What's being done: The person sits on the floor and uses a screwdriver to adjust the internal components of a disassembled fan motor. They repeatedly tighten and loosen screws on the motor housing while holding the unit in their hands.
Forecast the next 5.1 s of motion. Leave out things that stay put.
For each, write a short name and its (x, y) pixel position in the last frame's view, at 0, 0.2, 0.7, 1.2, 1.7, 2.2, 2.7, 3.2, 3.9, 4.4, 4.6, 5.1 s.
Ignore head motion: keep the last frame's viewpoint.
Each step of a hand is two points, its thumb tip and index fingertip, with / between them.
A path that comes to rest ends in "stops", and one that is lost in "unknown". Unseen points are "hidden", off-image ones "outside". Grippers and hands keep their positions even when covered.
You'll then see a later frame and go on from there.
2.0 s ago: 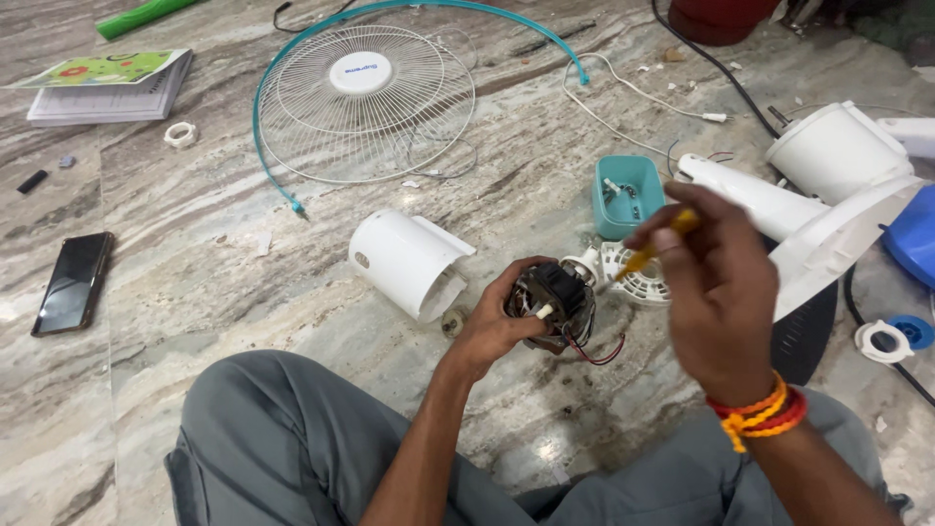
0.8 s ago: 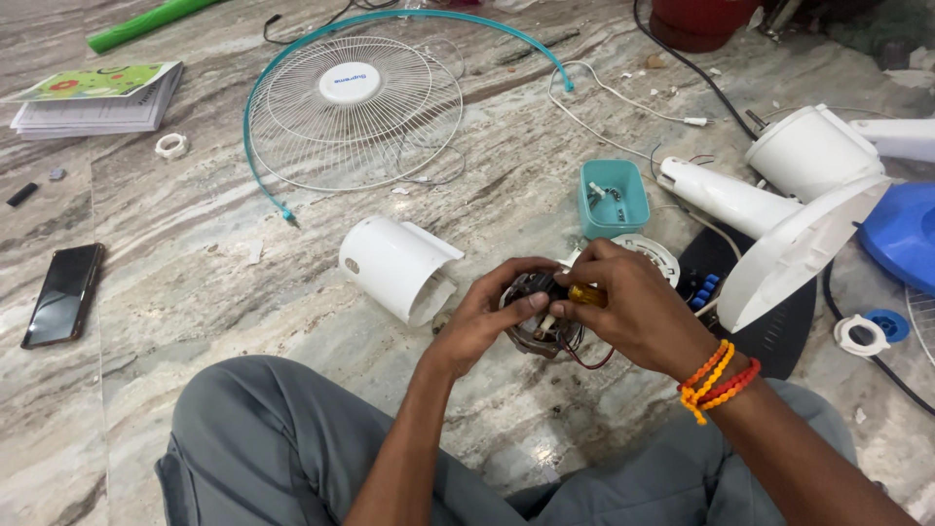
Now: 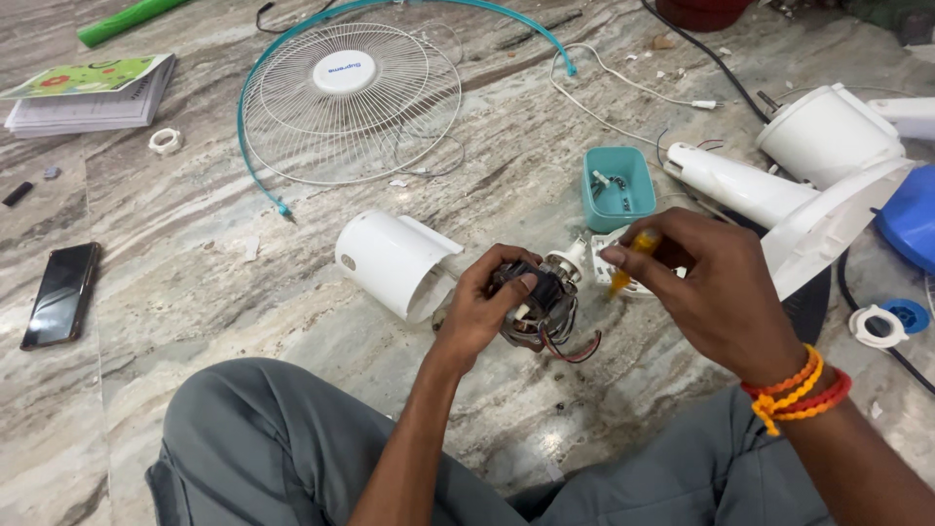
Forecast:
yellow screwdriver: (631, 262) (618, 261) (637, 228) (597, 289) (598, 295) (598, 297) (604, 298) (619, 268) (616, 249) (599, 251) (594, 249) (587, 242)
right hand: (612, 258)/(627, 245) (614, 249)/(622, 237) (609, 227)/(612, 240) (562, 299)/(560, 291) (564, 307)/(561, 295) (563, 307)/(560, 295) (563, 304)/(562, 292) (591, 270)/(582, 256) (607, 253)/(611, 238) (583, 258)/(594, 245) (581, 255)/(591, 242) (567, 250)/(574, 240)

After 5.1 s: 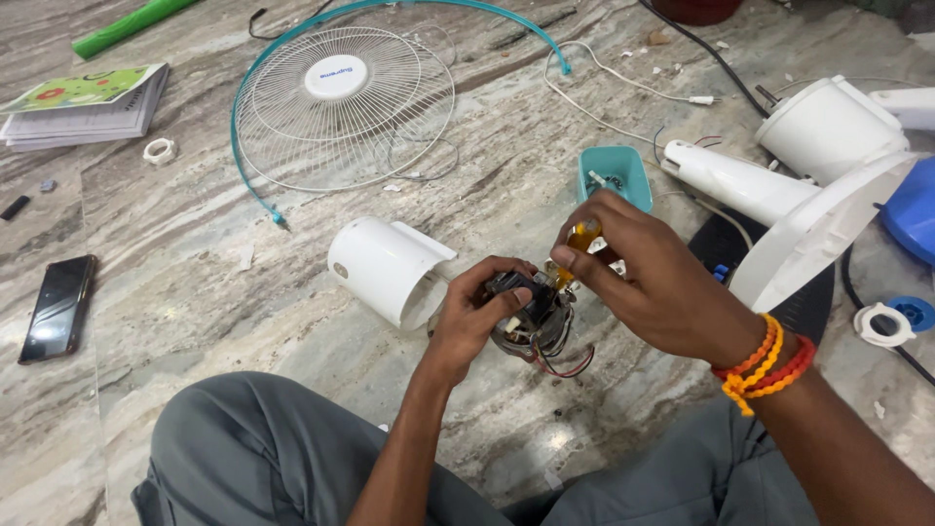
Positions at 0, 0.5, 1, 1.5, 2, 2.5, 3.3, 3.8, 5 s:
right hand: (555, 258)/(563, 246) (556, 251)/(560, 184) (571, 253)/(567, 208) (576, 253)/(566, 209) (568, 249)/(557, 206) (569, 241)/(571, 196) (552, 250)/(559, 208) (566, 247)/(556, 190) (556, 247)/(553, 197)

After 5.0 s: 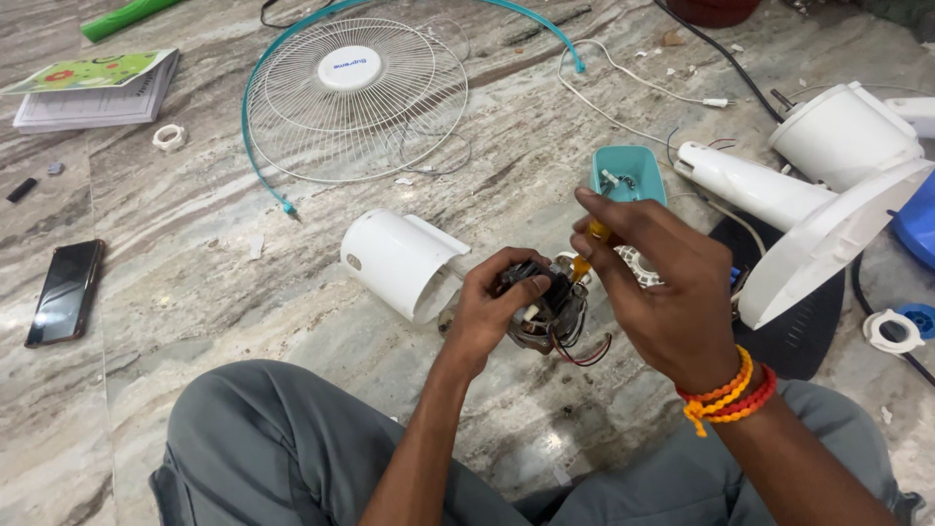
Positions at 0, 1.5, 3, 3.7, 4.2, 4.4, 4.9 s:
yellow screwdriver: (587, 251) (589, 254) (559, 225) (566, 218) (569, 230) (573, 232) (580, 222)
right hand: (579, 241)/(577, 191) (586, 233)/(595, 186) (548, 236)/(544, 197) (551, 228)/(543, 182) (558, 228)/(558, 192) (563, 225)/(567, 182) (574, 226)/(589, 168)

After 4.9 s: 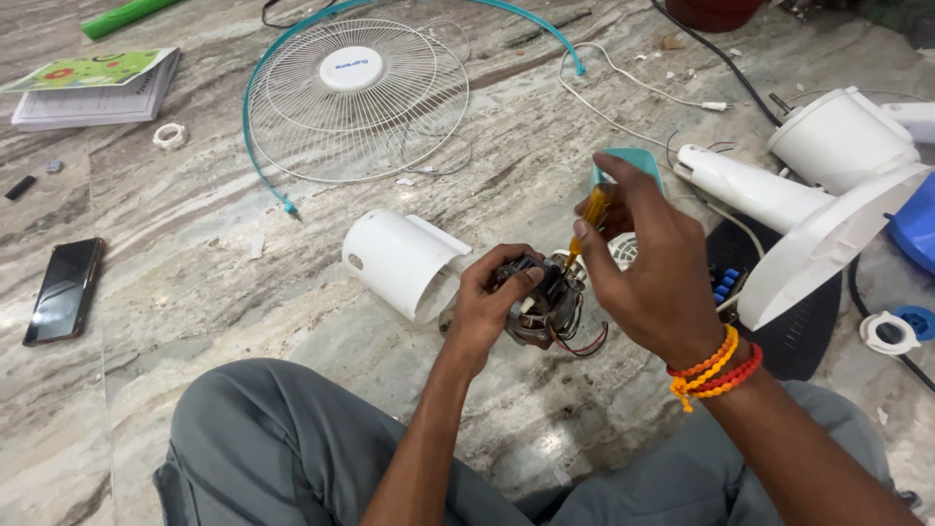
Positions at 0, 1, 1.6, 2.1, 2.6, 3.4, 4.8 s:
fan motor with black gearbox: (542, 300) (545, 299) (543, 300) (543, 302) (551, 309) (555, 333) (549, 326)
yellow screwdriver: (587, 222) (590, 219) (607, 285) (600, 285) (604, 287) (638, 325) (600, 350)
left hand: (536, 273)/(537, 258) (540, 271)/(540, 257) (541, 272)/(541, 255) (541, 275)/(542, 259) (539, 275)/(541, 264) (521, 286)/(515, 281) (506, 281)/(507, 276)
right hand: (582, 226)/(597, 168) (580, 223)/(594, 173) (575, 298)/(572, 280) (570, 298)/(568, 284) (571, 296)/(567, 279) (629, 342)/(638, 339) (590, 359)/(583, 366)

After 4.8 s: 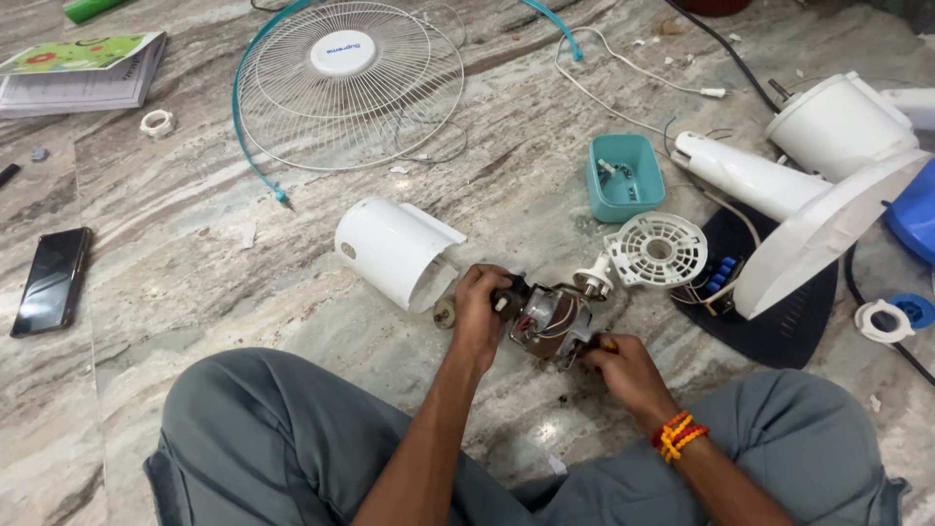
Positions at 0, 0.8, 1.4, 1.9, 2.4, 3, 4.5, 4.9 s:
fan motor with black gearbox: (548, 321) (537, 266) (522, 268) (536, 285) (538, 294) (541, 301) (531, 312) (525, 311)
yellow screwdriver: (599, 345) (570, 358) (567, 362) (602, 353) (611, 349) (606, 260) (565, 286) (580, 290)
left hand: (504, 277)/(506, 272) (568, 287)/(510, 216) (549, 274)/(488, 223) (573, 314)/(548, 251) (566, 329)/(511, 244) (570, 338)/(495, 247) (558, 342)/(507, 266) (556, 327)/(508, 265)
right hand: (588, 354)/(582, 361) (561, 327)/(552, 333) (546, 343)/(536, 338) (586, 368)/(600, 362) (604, 361)/(616, 357) (581, 275)/(581, 260) (530, 316)/(560, 294) (543, 317)/(582, 306)

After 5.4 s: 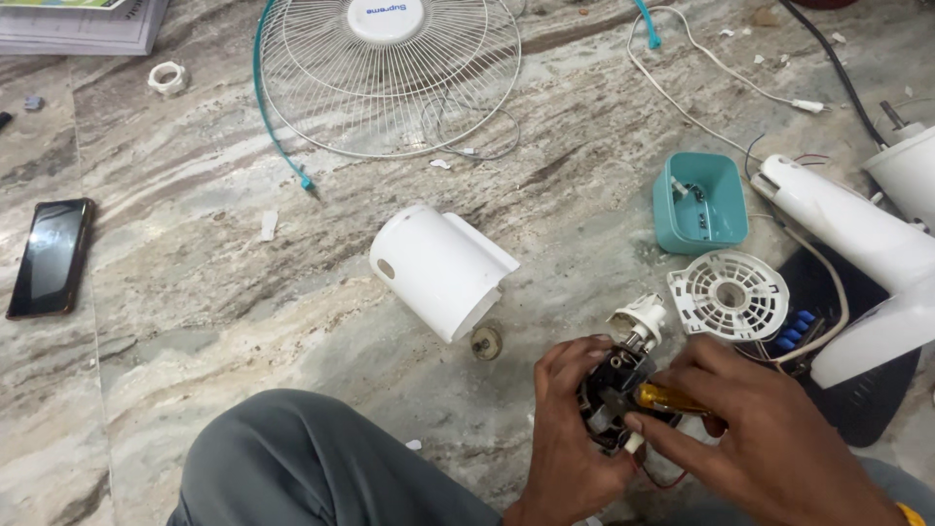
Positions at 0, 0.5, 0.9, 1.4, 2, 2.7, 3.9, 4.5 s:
fan motor with black gearbox: (621, 400) (631, 396) (643, 407) (642, 407) (641, 406) (643, 407) (629, 398) (632, 402)
yellow screwdriver: (672, 399) (711, 377) (670, 352) (651, 343) (637, 339) (631, 321) (690, 351) (693, 352)
left hand: (637, 420)/(602, 351) (648, 435)/(606, 372) (651, 444)/(621, 384) (653, 440)/(620, 380) (652, 439)/(619, 376) (651, 439)/(624, 382) (646, 435)/(603, 372) (653, 434)/(608, 373)
right hand: (650, 433)/(663, 399) (677, 402)/(659, 366) (646, 375)/(654, 370) (636, 373)/(625, 367) (627, 357)/(632, 333) (631, 370)/(642, 359) (717, 368)/(703, 334) (719, 371)/(701, 339)

